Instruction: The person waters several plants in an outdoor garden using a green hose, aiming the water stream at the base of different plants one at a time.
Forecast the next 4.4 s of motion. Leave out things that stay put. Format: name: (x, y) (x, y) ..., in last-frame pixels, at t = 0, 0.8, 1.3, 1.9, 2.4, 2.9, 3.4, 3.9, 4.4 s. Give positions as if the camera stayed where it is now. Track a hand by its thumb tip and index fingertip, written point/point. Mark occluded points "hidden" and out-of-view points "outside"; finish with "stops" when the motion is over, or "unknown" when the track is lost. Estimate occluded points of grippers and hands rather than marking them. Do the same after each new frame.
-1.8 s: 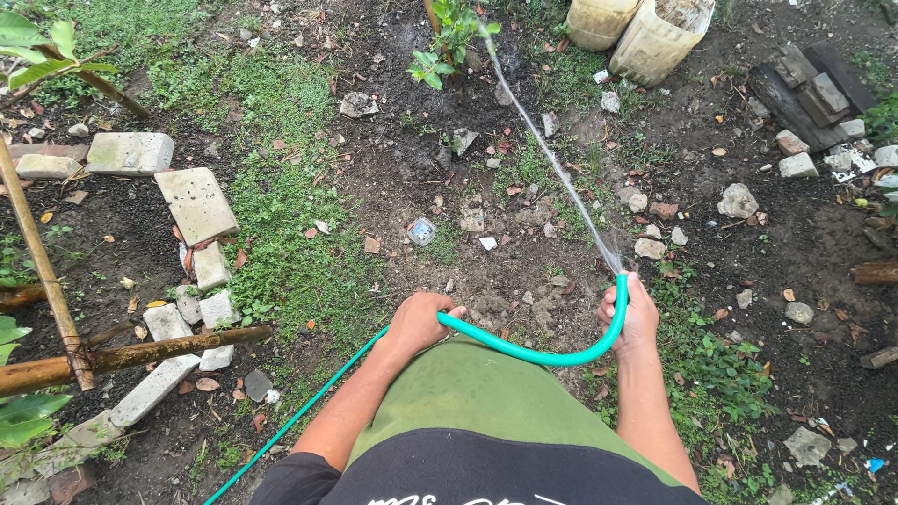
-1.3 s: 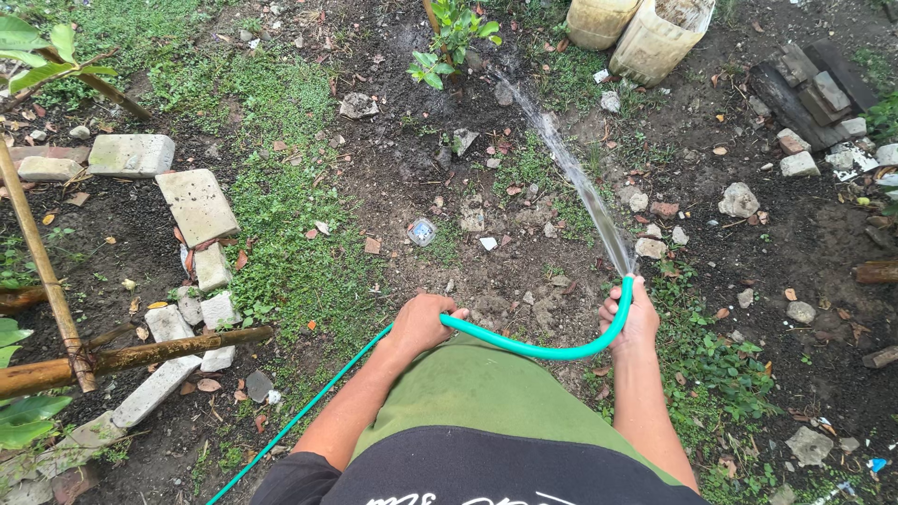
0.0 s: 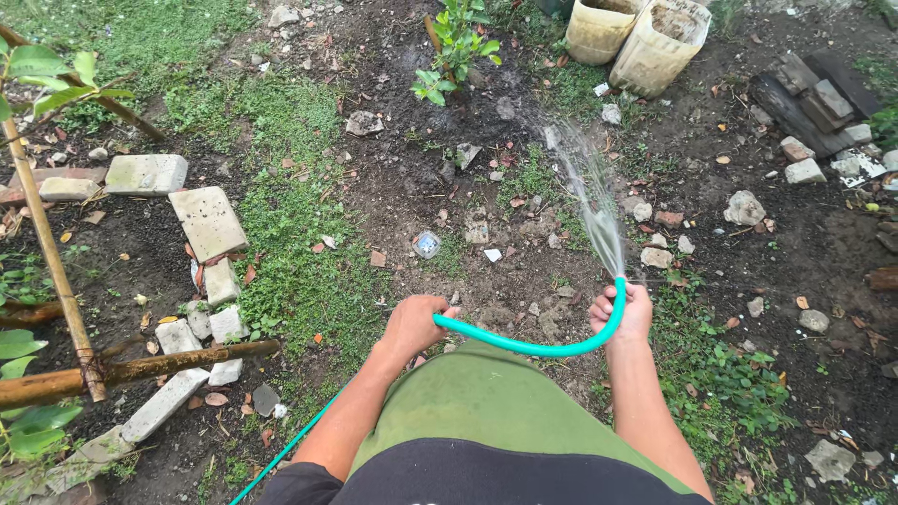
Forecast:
green garden hose: (536, 349) (555, 353) (555, 359) (529, 343) (515, 339) (507, 346) stops
left hand: (459, 312)/(442, 319) (476, 303)/(463, 308) (478, 309)/(462, 317) (447, 313)/(433, 322) (431, 313)/(416, 325) stops
right hand: (627, 284)/(622, 283) (638, 296)/(634, 304) (637, 285)/(632, 289) (592, 263)/(589, 262) (575, 260)/(573, 261) (569, 273)/(566, 278) (572, 278)/(568, 281) (574, 278)/(570, 279) (568, 289)/(567, 293)

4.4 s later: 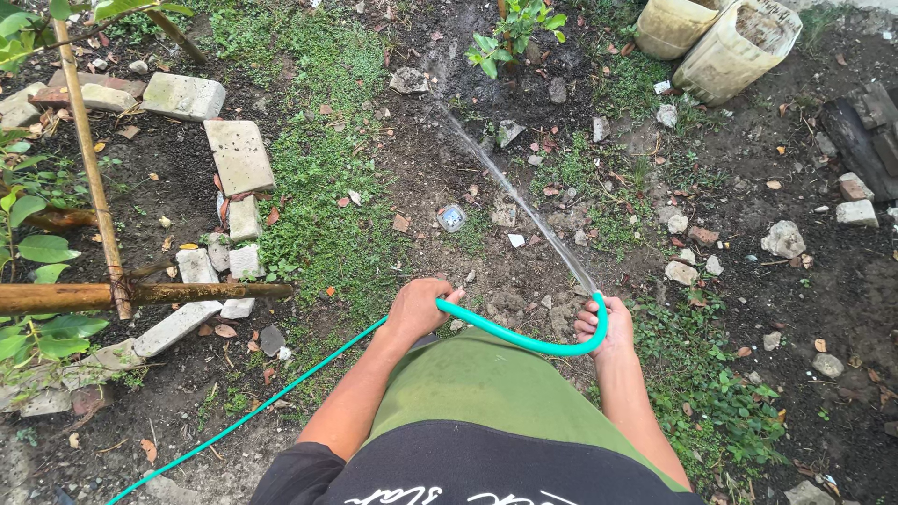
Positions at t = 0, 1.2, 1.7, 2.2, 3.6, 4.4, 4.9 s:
green garden hose: (530, 344) (544, 345) (544, 346) (545, 347) (550, 343) (420, 318) (376, 298)
left hand: (462, 294)/(446, 304) (473, 295)/(458, 301) (473, 295)/(458, 302) (474, 296)/(458, 303) (474, 296)/(459, 302) (317, 322)/(312, 332) (267, 313)/(265, 325)
right hand: (601, 296)/(599, 299) (631, 297)/(625, 301) (630, 296)/(624, 299) (634, 296)/(628, 296) (643, 301)/(636, 304) (443, 202)/(444, 214) (397, 188)/(398, 198)

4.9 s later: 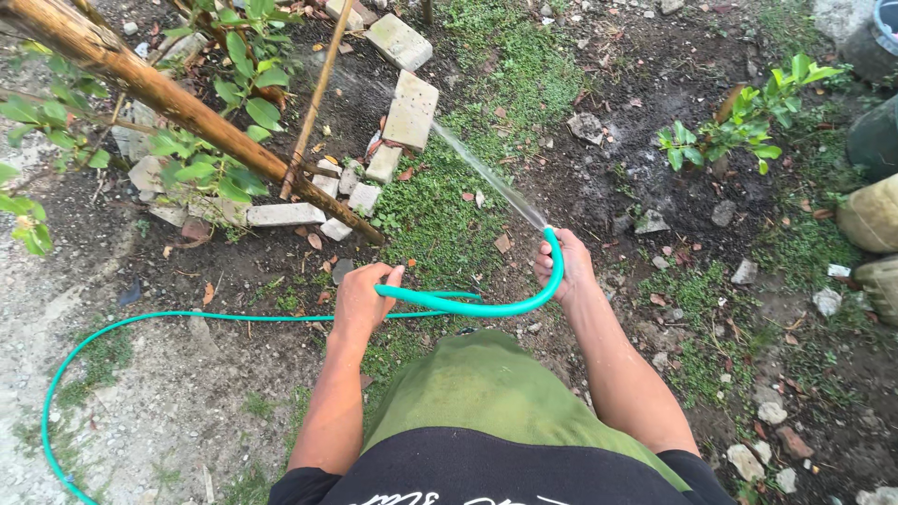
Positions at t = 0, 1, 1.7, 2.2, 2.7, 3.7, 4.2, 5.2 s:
green garden hose: (485, 310) (547, 360) (519, 392) (501, 393) (491, 390) (516, 382) stops
left hand: (401, 268)/(392, 275) (457, 340)/(448, 349) (427, 416)/(419, 434) (409, 433)/(401, 446) (393, 436)/(388, 450) (417, 431)/(411, 444) stops
right hand: (556, 228)/(552, 237) (599, 254)/(595, 263) (556, 243)/(545, 243) (532, 251)/(522, 245) (546, 245)/(535, 238) (580, 237)/(569, 229) (588, 235)/(578, 226) (575, 238)/(561, 230)

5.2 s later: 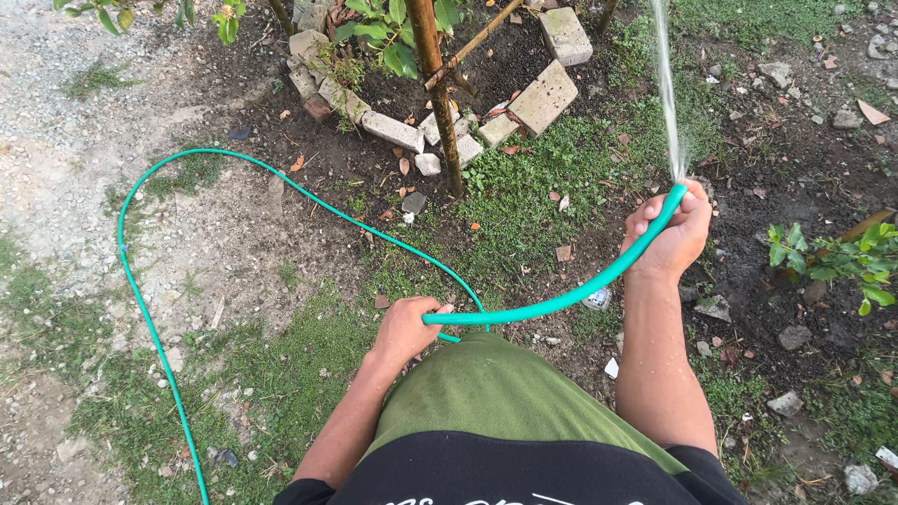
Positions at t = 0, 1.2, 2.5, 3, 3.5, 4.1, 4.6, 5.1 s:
green garden hose: (561, 302) (557, 307) (556, 322) (563, 316) (539, 297) (477, 266) (425, 265) (392, 269)
left hand: (451, 310)/(439, 316) (448, 311)/(436, 322) (450, 316)/(439, 324) (450, 314)/(439, 321) (431, 315)/(421, 324) (382, 321)/(376, 329) (338, 325)/(331, 337) (311, 330)/(306, 343)
right hand: (689, 194)/(680, 183) (684, 206)/(677, 194) (687, 224)/(675, 218) (714, 243)/(705, 232) (670, 185)/(662, 176) (590, 147)/(584, 138) (523, 148)/(518, 138) (480, 151)/(474, 139)

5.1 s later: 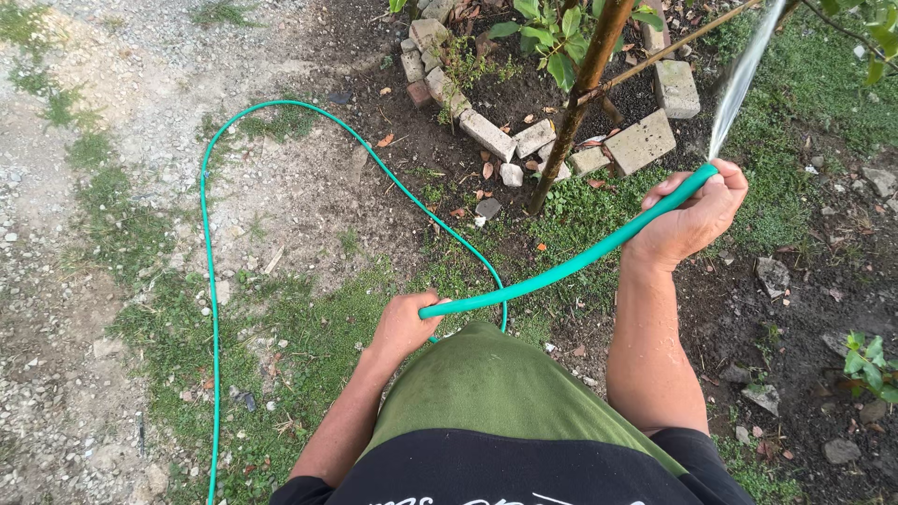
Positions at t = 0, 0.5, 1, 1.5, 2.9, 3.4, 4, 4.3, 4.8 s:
green garden hose: (568, 268) (555, 254) (544, 259) (541, 262) (530, 312) (523, 317) (523, 319) (528, 307) (530, 311)
left hand: (446, 304)/(435, 315) (441, 303)/(432, 311) (434, 304)/(428, 311) (433, 308)/(424, 319) (441, 313)/(430, 324) (443, 315)/(430, 328) (442, 312)/(429, 326) (433, 309)/(420, 326) (435, 309)/(421, 326)
right hand: (725, 178)/(720, 166) (707, 152)/(702, 137) (665, 138)/(653, 126) (644, 138)/(633, 129) (603, 194)/(592, 193) (593, 231)/(581, 232) (597, 227)/(585, 225) (623, 195)/(615, 190) (625, 216)/(614, 213)

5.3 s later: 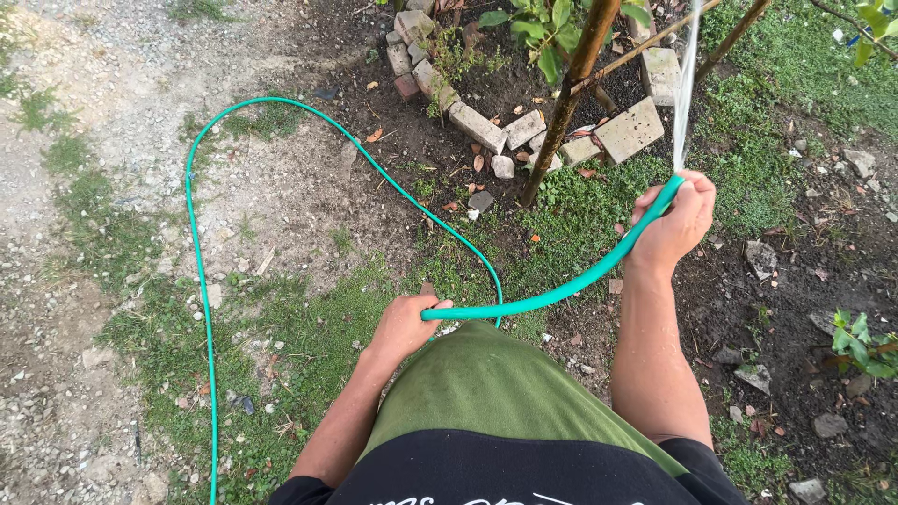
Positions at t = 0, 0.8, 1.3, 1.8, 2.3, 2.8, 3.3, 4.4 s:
green garden hose: (561, 292) (559, 289) (556, 289) (549, 294) (549, 292) (538, 315) (551, 332) (595, 320)
left hand: (450, 305)/(436, 319) (445, 312)/(433, 328) (443, 313)/(428, 329) (437, 308)/(424, 328) (437, 310)/(424, 328) (439, 312)/(424, 330) (455, 313)/(436, 330) (477, 311)/(466, 321)
right hand: (690, 182)/(679, 176) (688, 178)/(678, 170) (687, 178)/(676, 168) (670, 179)/(659, 170) (667, 182)/(658, 174) (628, 185)/(617, 181) (648, 205)/(637, 202) (743, 229)/(731, 219)

